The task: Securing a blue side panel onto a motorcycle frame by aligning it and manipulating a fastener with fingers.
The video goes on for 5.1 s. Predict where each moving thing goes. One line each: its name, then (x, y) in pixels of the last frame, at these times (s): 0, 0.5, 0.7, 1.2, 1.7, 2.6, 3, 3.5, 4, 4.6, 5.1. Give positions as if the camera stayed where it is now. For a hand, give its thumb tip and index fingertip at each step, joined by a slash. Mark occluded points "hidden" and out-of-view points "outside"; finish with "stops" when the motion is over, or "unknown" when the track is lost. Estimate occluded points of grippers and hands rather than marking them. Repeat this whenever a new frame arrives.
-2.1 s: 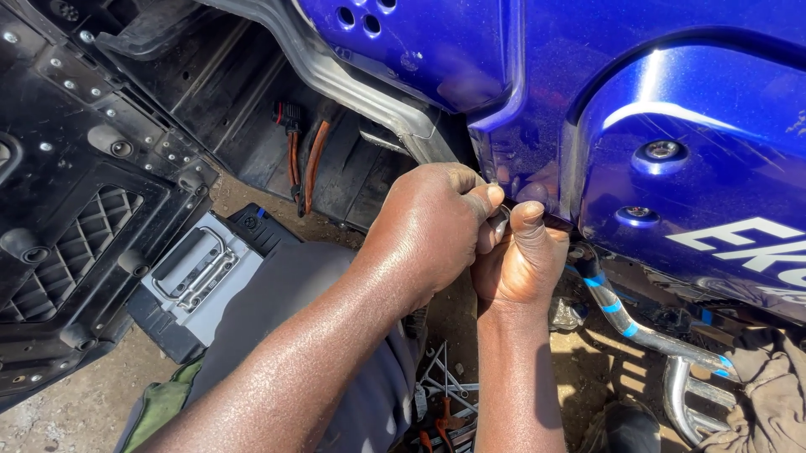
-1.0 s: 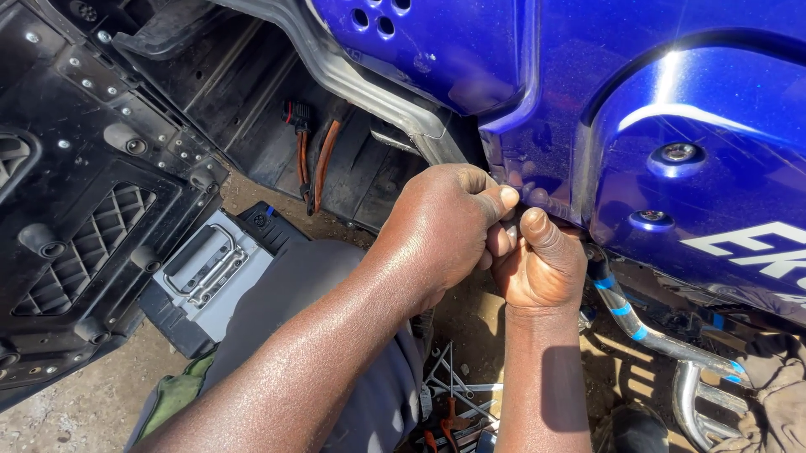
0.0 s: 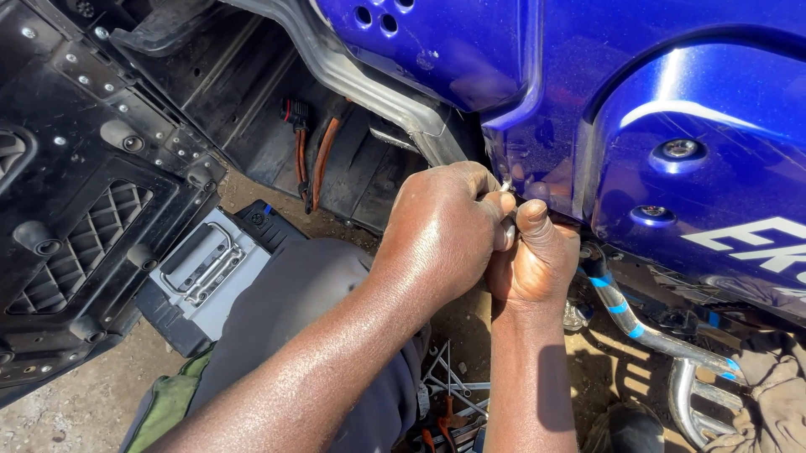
small silver bolt: (506, 185) (508, 184) (507, 184) (505, 184) (507, 184) (505, 181) (506, 183) hidden hidden (536, 222) (541, 217)
left hand: (499, 202)/(496, 231) (490, 205)/(506, 217) (503, 200)/(499, 232) (505, 201)/(503, 239) (500, 208)/(491, 239) (499, 197)/(490, 234) (501, 199)/(483, 220) (466, 315)/(459, 339) (472, 332)/(467, 359) (543, 245)/(520, 254) (531, 221)/(558, 245)
right hand: (532, 205)/(541, 163) (539, 204)/(541, 168) (541, 204)/(529, 179) (536, 204)/(537, 181) (539, 206)/(531, 201) (538, 208)/(546, 170) (542, 207)/(539, 176) (488, 330)/(469, 307) (492, 338)/(458, 322) (553, 237)/(534, 254) (576, 222)/(548, 242)

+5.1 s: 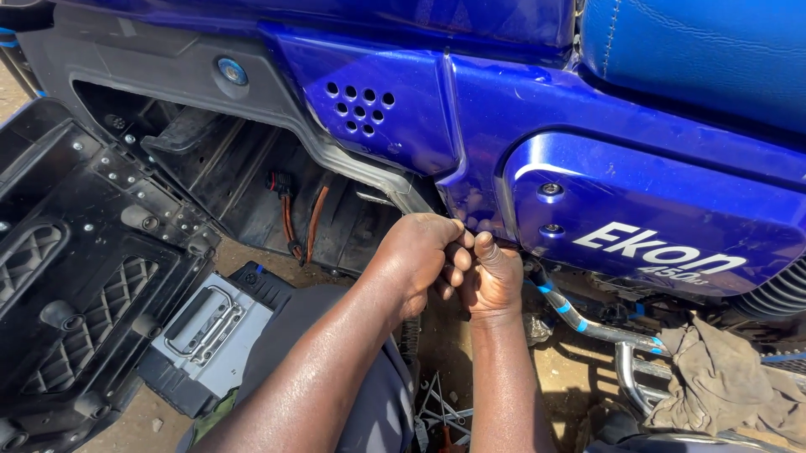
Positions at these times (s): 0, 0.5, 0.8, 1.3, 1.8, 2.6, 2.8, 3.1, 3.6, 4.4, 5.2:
left hand: (452, 231)/(470, 244) (458, 236)/(464, 255) (457, 234)/(471, 246) (451, 228)/(464, 241) (449, 226)/(464, 242) (456, 230)/(461, 250) (455, 232)/(464, 251) (457, 231)/(461, 244) (447, 233)/(468, 248) (459, 236)/(452, 249) (452, 237)/(445, 239)
right hand: (484, 230)/(471, 247) (486, 235)/(474, 247) (485, 234)/(472, 245) (483, 235)/(474, 242) (485, 240)/(471, 240) (483, 233)/(475, 237) (482, 235)/(466, 255) (486, 230)/(467, 250) (478, 235)/(467, 250) (479, 228)/(471, 250) (477, 228)/(473, 230)

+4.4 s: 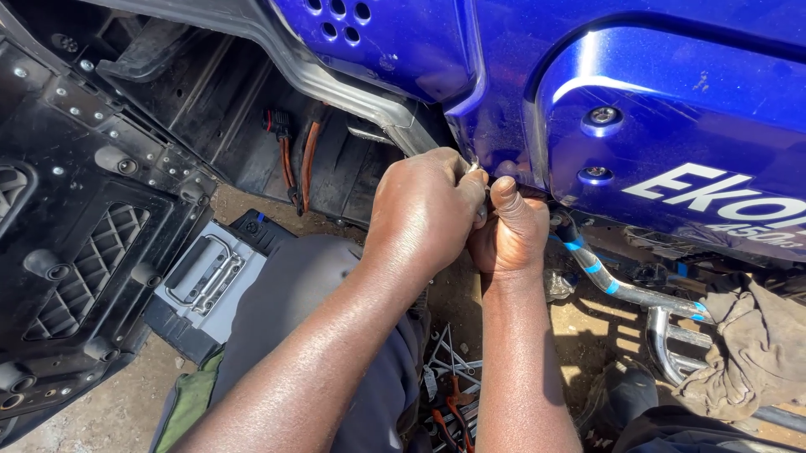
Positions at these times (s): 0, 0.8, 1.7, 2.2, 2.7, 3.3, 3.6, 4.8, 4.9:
left hand: (479, 182)/(471, 199) (471, 183)/(463, 187) (470, 177)/(473, 200) (474, 180)/(471, 195) (475, 183)/(465, 188) (471, 169)/(486, 194) (470, 166)/(481, 193) (462, 184)/(481, 200) (464, 179)/(486, 196)
right hand: (504, 173)/(493, 200) (502, 172)/(497, 176) (502, 187)/(492, 192) (512, 183)/(502, 178) (501, 176)/(496, 173) (499, 192)/(493, 190) stops

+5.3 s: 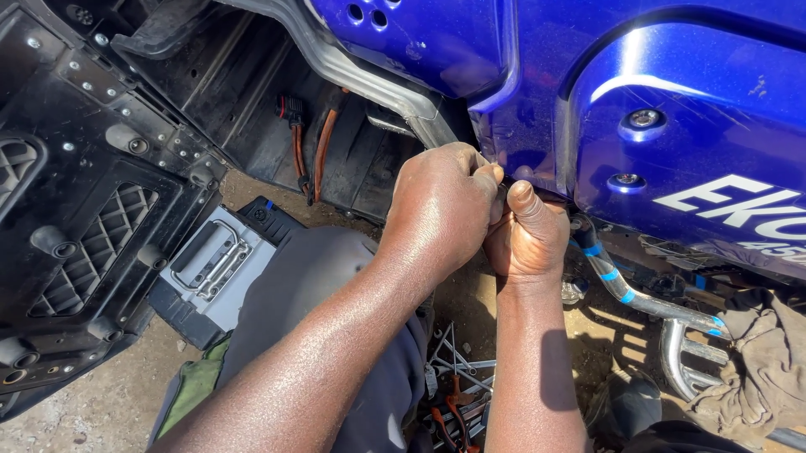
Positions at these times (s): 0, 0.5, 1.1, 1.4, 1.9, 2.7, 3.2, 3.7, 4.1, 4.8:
left hand: (481, 178)/(485, 194) (493, 180)/(490, 207) (489, 181)/(480, 192) (494, 184)/(485, 203) (488, 177)/(479, 177) (491, 185)/(476, 196) (491, 184)/(487, 195) (490, 181)/(496, 201) (499, 186)/(492, 210) (492, 179)/(492, 205)
right hand: (518, 172)/(514, 174) (517, 185)/(511, 187) (519, 184)/(516, 189) (517, 183)/(512, 192) (521, 184)/(522, 161) (519, 179)/(509, 206) (518, 185)/(510, 208) (519, 180)/(507, 204) stops

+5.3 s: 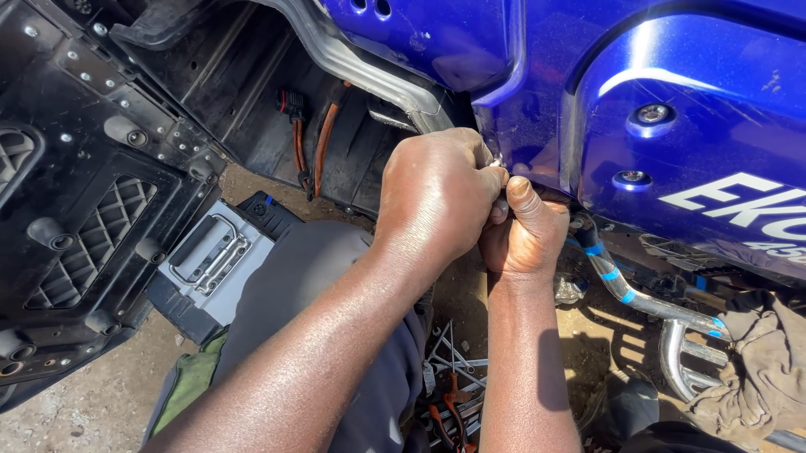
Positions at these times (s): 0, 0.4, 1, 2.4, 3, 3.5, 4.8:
left hand: (500, 180)/(490, 186) (493, 172)/(488, 193) (495, 182)/(491, 200) (492, 181)/(482, 194) (490, 168)/(487, 195) stops
right hand: (519, 177)/(515, 188) (512, 177)/(515, 172) (513, 171)/(516, 170) (515, 173)/(514, 188) (516, 177)/(518, 194) (522, 176)/(517, 191) (524, 182)/(526, 148)

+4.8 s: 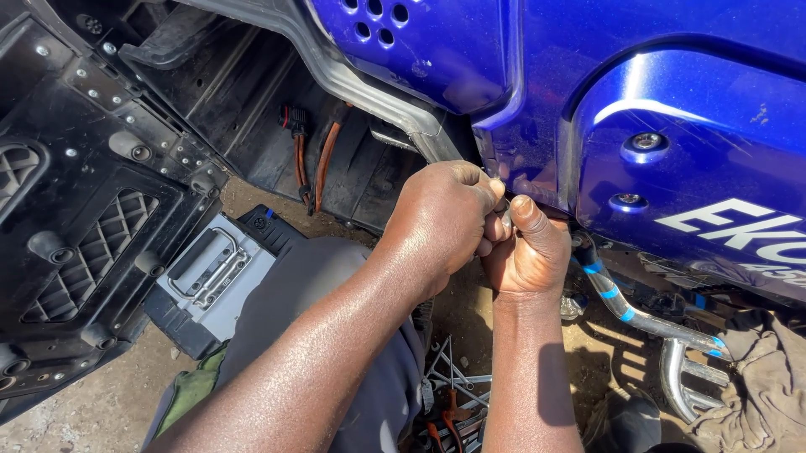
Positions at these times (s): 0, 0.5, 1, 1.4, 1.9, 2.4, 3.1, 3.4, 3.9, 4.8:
left hand: (486, 191)/(501, 210) (492, 195)/(483, 196) (493, 191)/(486, 208) (484, 181)/(499, 206) (497, 195)/(485, 197) (489, 196)/(507, 217) (496, 194)/(484, 211) (493, 197)/(506, 216) (487, 190)/(483, 207) (488, 178)/(502, 196)
right hand: (522, 202)/(524, 169) (528, 199)/(512, 229) (526, 198)/(510, 226) (526, 191)/(506, 209) (530, 194)/(518, 224) (524, 204)/(522, 164) (520, 203)/(525, 172) (533, 198)/(523, 230) (524, 198)/(516, 227) (515, 198)/(503, 198)

